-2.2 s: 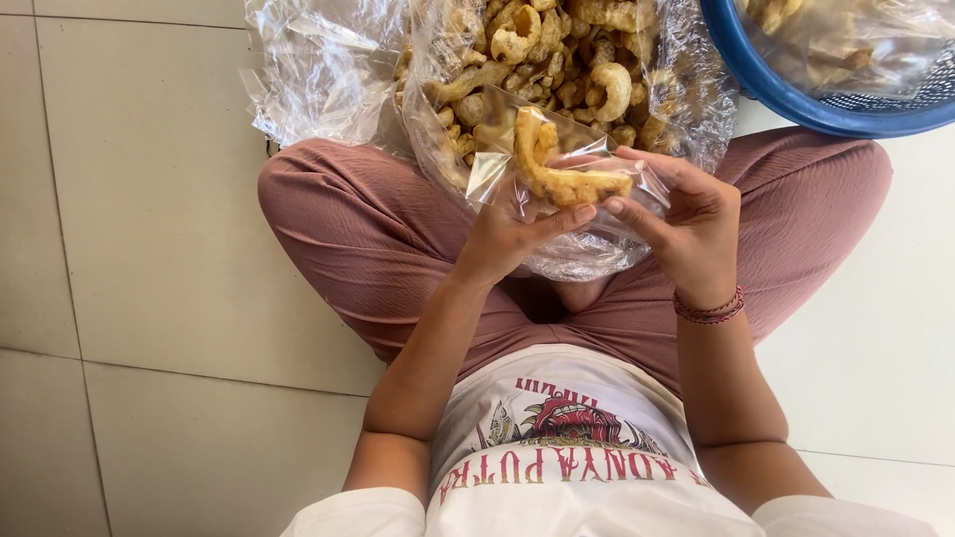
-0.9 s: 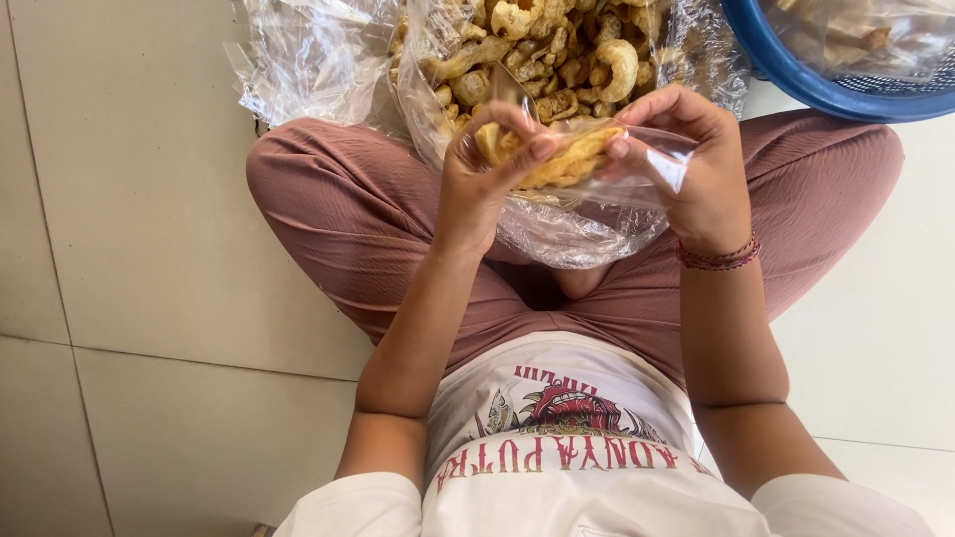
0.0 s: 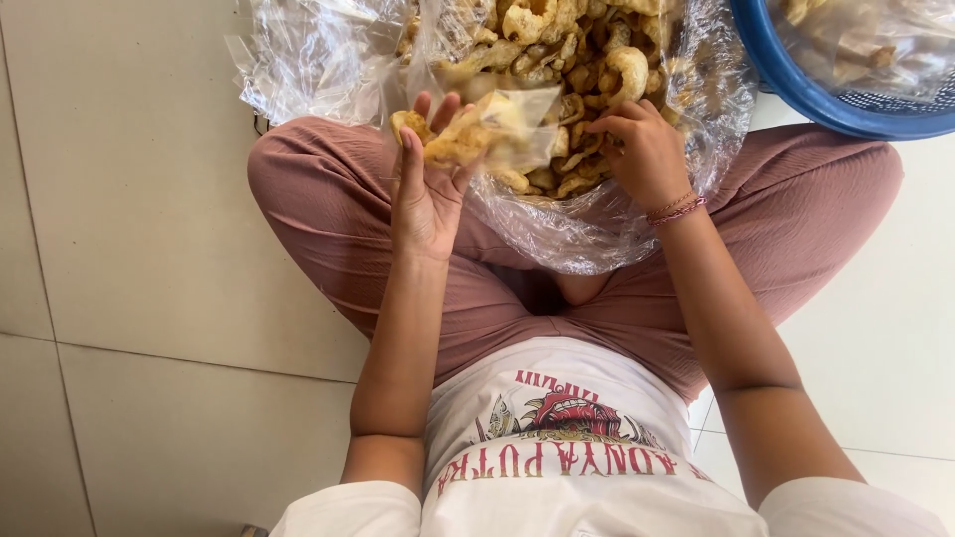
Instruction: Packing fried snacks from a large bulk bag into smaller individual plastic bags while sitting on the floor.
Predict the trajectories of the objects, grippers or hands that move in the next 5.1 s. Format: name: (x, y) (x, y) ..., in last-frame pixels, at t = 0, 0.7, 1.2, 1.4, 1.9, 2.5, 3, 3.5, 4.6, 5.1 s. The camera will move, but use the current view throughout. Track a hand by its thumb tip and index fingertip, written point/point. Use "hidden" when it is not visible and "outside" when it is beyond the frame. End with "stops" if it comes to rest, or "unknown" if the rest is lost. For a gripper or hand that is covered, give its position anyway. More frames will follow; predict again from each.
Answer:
small clear plastic bag of snacks: (477, 131) (488, 144) (530, 158) (529, 162) (538, 166) (547, 171) (553, 165) (555, 165) (587, 166) (633, 170)
small fried snack piece: (609, 142) (593, 136) (619, 179) (613, 177) (618, 182) (609, 186) (609, 184) (615, 176) hidden hidden
left hand: (412, 139)/(422, 97) (446, 147)/(437, 93) (488, 161)/(470, 92) (487, 165)/(473, 93) (495, 165)/(471, 87) (519, 179)/(498, 93) (517, 182)/(500, 91) (522, 187)/(492, 92) (587, 180)/(577, 119) (630, 190)/(617, 143)
right hand: (608, 144)/(592, 131) (608, 138)/(605, 123) (610, 207)/(625, 172) (605, 197)/(620, 167) (608, 208)/(631, 178) (602, 208)/(625, 195) (617, 197)/(661, 151) (621, 200)/(643, 178) (672, 194)/(659, 193) (674, 200)/(743, 121)

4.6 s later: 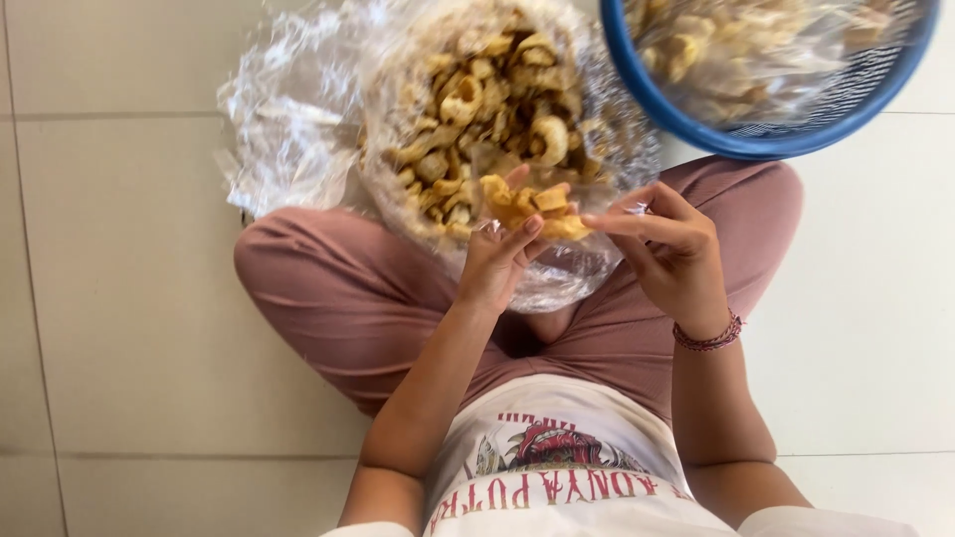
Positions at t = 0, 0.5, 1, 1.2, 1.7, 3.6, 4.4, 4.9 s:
small clear plastic bag of snacks: (534, 209) (577, 207) (575, 207) (565, 202) (575, 203) hidden hidden hidden
left hand: (538, 221)/(522, 169) (581, 223)/(564, 183) (580, 223)/(553, 184) (570, 225)/(551, 192) (573, 236)/(547, 187) (434, 226)/(437, 191) (261, 120)/(224, 98) (264, 117)/(257, 118)
right hand: (609, 224)/(597, 225) (612, 229)/(656, 155) (634, 209)/(633, 195) (631, 215)/(634, 200) (640, 224)/(642, 203) unknown

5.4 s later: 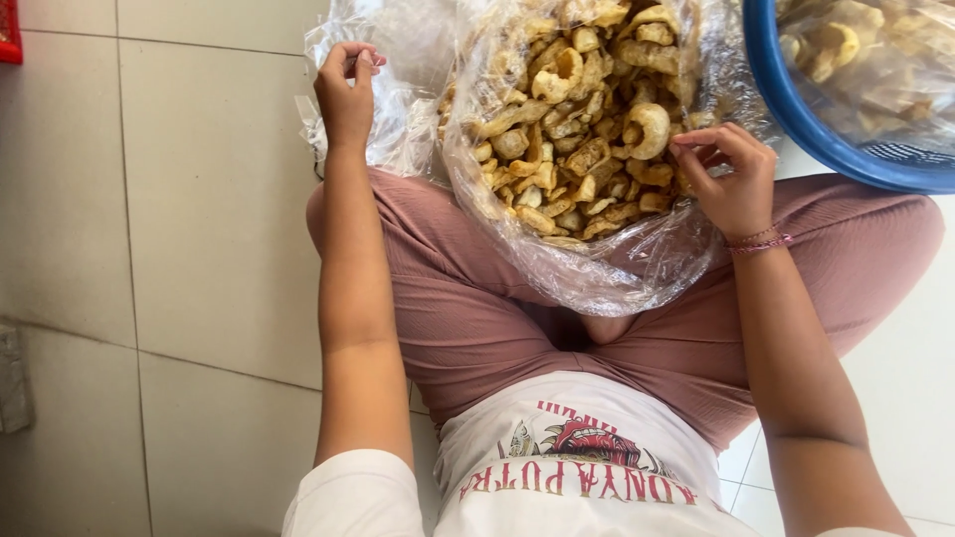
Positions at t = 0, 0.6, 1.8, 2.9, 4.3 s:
small clear plastic bag: (406, 57) (409, 10) (518, 23) (645, 154) (611, 222)
left hand: (363, 58)/(373, 49) outside (410, 57)/(398, 55) (586, 187)/(583, 180) (613, 266)/(604, 261)
right hand: (677, 152)/(680, 137) (674, 153)/(678, 137) outside (716, 151)/(729, 134) (617, 262)/(612, 243)

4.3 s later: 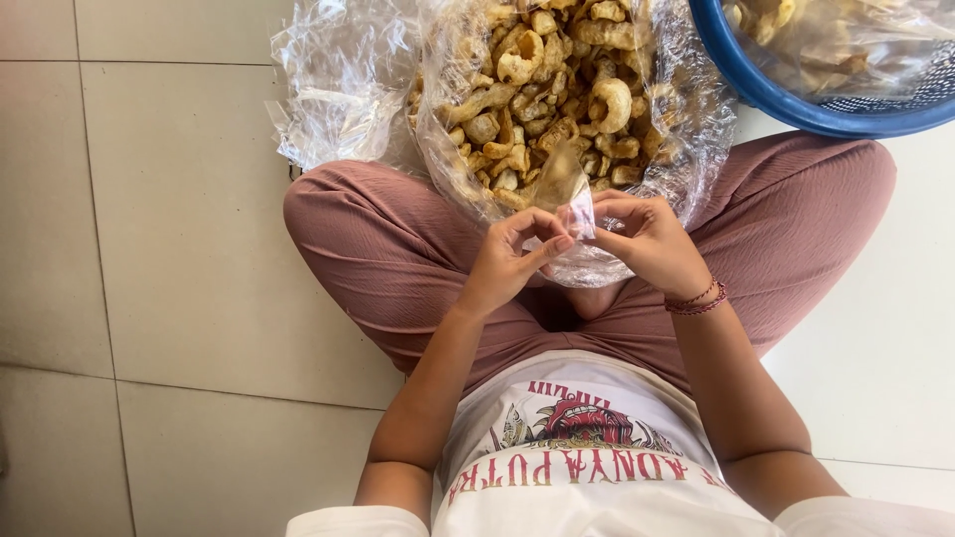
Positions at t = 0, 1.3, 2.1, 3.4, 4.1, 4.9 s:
small clear plastic bag: (567, 194) (591, 224) (601, 232) (606, 212) (607, 163) (595, 193)
left hand: (573, 240)/(565, 236) (567, 230)/(560, 227) (586, 232)/(587, 228) (577, 217)/(582, 208) (587, 202)/(586, 203) (568, 204)/(570, 198)
right hand: (577, 235)/(571, 216) (605, 218)/(607, 217) (591, 224)/(613, 207) (632, 193)/(635, 197) (592, 177)/(632, 170) (624, 175)/(619, 192)

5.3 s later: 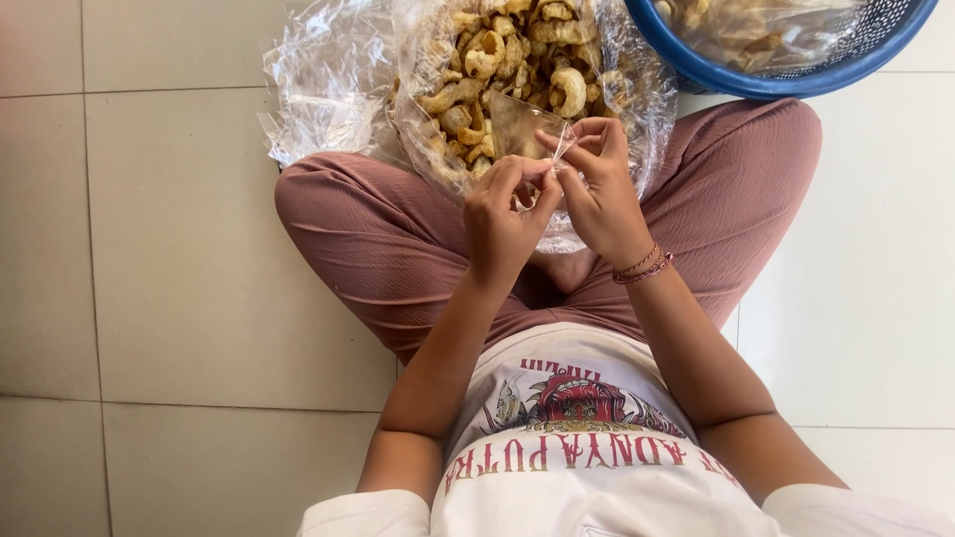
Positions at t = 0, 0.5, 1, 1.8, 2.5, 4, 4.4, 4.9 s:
small clear plastic bag: (530, 137) (525, 158) (532, 165) (433, 213) (408, 195) (398, 204) (380, 212) (407, 190)
squarish fried snack piece: hidden hidden hidden hidden (501, 143) (391, 200) (368, 209) (399, 184)
long curved fried snack piece: hidden hidden hidden hidden hidden hidden (461, 130) (556, 224)
left hand: (543, 174)/(546, 169) (538, 192)/(539, 191) (549, 244)/(543, 233) (407, 204)/(419, 136) (351, 177)/(389, 131) (359, 194)/(390, 146) (330, 205)/(366, 157) (364, 178)/(398, 122)
right hand: (560, 165)/(538, 136) (539, 187)/(546, 194) (549, 180)/(546, 179) (490, 258)/(499, 248) (490, 147)/(495, 134) (498, 181)/(493, 172) (454, 136)/(445, 115) (602, 214)/(593, 187)

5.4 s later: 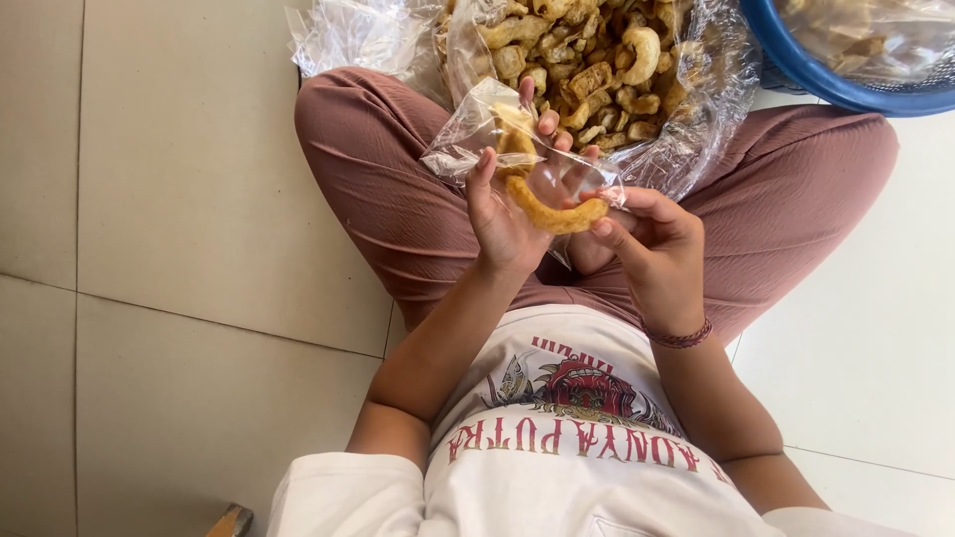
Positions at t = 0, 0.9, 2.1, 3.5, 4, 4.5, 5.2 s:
small clear plastic bag: (515, 161) (550, 188) (619, 161) hidden hidden hidden hidden
large clear bag of fried snacks: (592, 75) (592, 75) (592, 75) (592, 75) (592, 75) (610, 90) (623, 103)
squarish fried snack piece: (515, 137) (534, 140) (574, 143) hidden hidden hidden hidden
long curved fried snack piece: (555, 215) (529, 184) (572, 174) hidden hidden hidden hidden
left hand: (493, 153)/(525, 81) (563, 201)/(571, 113) (593, 188)/(580, 169) (439, 166)/(444, 157) (468, 86)/(404, 53) (503, 23)/(501, 33) (536, 32)/(512, 2)
right hand: (599, 229)/(606, 196) (580, 212)/(594, 207) (672, 201)/(702, 130) unknown

